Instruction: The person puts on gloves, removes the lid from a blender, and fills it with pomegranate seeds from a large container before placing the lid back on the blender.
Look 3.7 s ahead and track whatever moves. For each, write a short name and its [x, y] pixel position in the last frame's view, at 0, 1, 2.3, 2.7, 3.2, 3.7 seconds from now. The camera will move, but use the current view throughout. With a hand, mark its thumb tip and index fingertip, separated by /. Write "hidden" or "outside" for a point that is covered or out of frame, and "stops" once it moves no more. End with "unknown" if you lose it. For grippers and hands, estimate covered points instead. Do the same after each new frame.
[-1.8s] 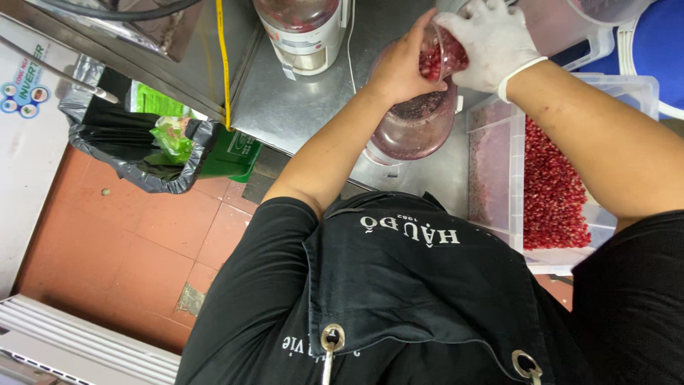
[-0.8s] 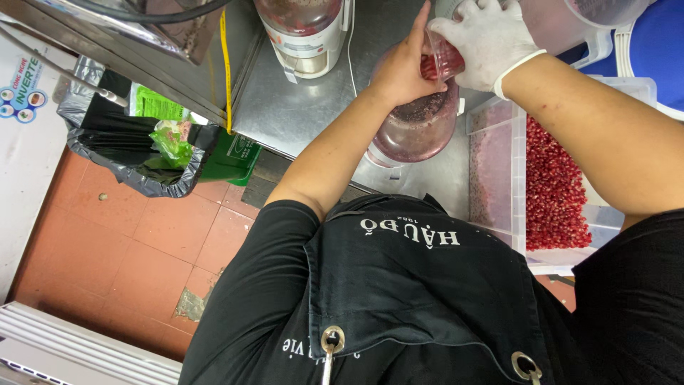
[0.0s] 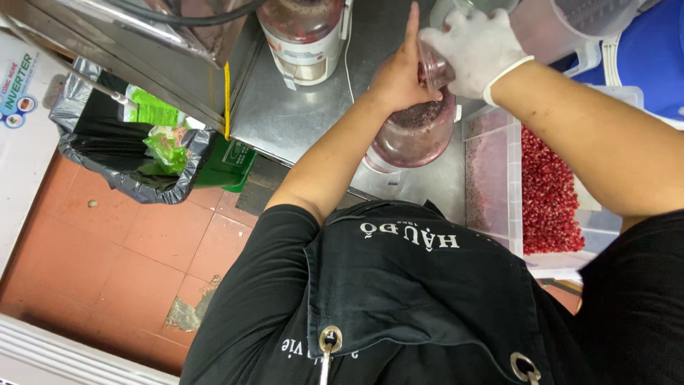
small clear plastic cup: [434, 65] [437, 62] [551, 124] [578, 144] [466, 71] [445, 59]
left hand: [439, 96]/[413, 2] [437, 94]/[411, 4] [448, 84]/[450, 79] [442, 89]/[448, 76] [435, 103]/[439, 22] [439, 94]/[432, 16]
right hand: [448, 90]/[430, 40] [453, 86]/[431, 31] [531, 132]/[570, 123] [552, 152]/[602, 132] [465, 100]/[474, 39] [457, 79]/[447, 27]

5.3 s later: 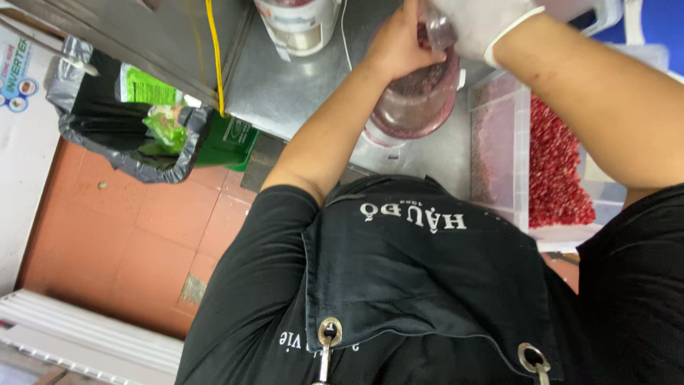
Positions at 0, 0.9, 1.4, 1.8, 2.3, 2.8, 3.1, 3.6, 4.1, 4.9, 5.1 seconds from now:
small clear plastic cup: hidden [572, 171] [515, 183] [536, 142] [569, 60] [449, 14] [450, 14] [449, 11] [453, 11] [466, 5] [471, 9]

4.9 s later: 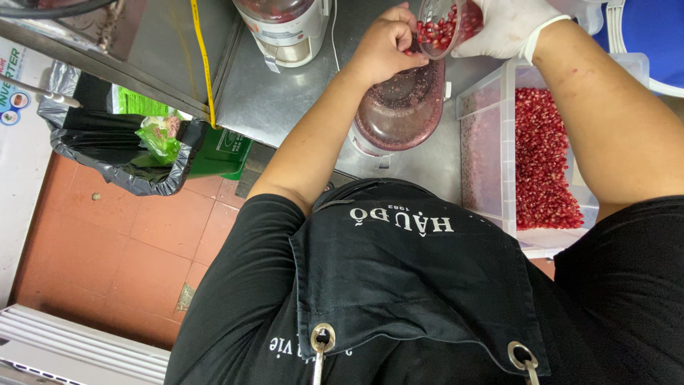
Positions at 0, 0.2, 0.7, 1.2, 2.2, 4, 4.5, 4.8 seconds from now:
small clear plastic cup: [448, 24] [453, 27] [429, 37] [420, 42] [578, 150] [524, 159] stops
left hand: [422, 62]/[394, 47] [407, 57]/[404, 51] [426, 75]/outside [425, 75]/outside [434, 92]/[438, 75] [334, 109]/[331, 108] unknown
right hand: [456, 55]/[462, 16] [461, 58]/[473, 17] [438, 56]/[423, 17] [434, 56]/[418, 17] [567, 133]/[578, 123] [463, 178]/[493, 152] [414, 179]/[420, 165] [388, 171]/[389, 164]

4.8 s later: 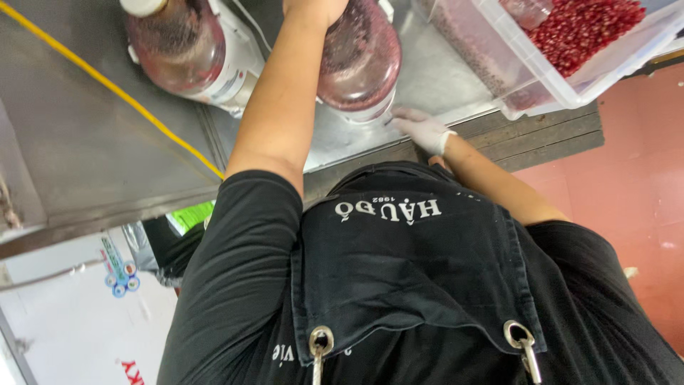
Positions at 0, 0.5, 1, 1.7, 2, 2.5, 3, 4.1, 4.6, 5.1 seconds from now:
clear oval juice collecting jug: [371, 114] [376, 107] [374, 108] [380, 104] stops
right hand: [395, 122]/[392, 114] [379, 121]/[375, 126] [379, 119]/[376, 127] [380, 118]/[375, 123] stops

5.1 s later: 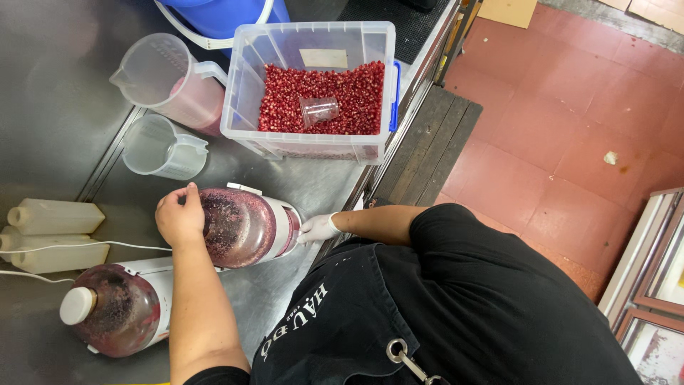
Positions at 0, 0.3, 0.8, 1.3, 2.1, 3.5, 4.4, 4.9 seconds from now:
clear oval juice collecting jug: [293, 229] [293, 229] [293, 228] [294, 228] [295, 229] [296, 228] [304, 229] [306, 222]
right hand: [299, 241]/[303, 245] [299, 241]/[303, 246] [300, 241]/[303, 245] [300, 240]/[303, 245] [300, 240]/[304, 245] [300, 240]/[303, 243] [306, 234]/[308, 239] [320, 230]/[324, 233]

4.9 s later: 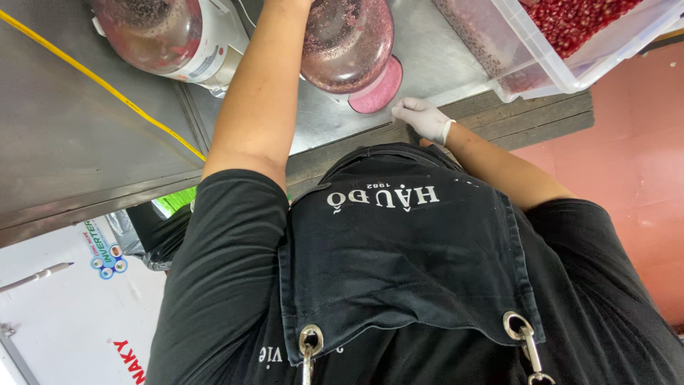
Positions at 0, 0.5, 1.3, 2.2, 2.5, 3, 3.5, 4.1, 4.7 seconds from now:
small clear plastic cup: outside outside outside outside outside outside outside outside [494, 19]
clear oval juice collecting jug: [376, 87] [436, 74] outside outside [438, 41] [361, 99] stops
right hand: [395, 111]/[395, 119] [471, 98]/[467, 108] outside outside [470, 46]/[466, 61] [370, 105]/[371, 104] outside outside [496, 44]/[506, 23]

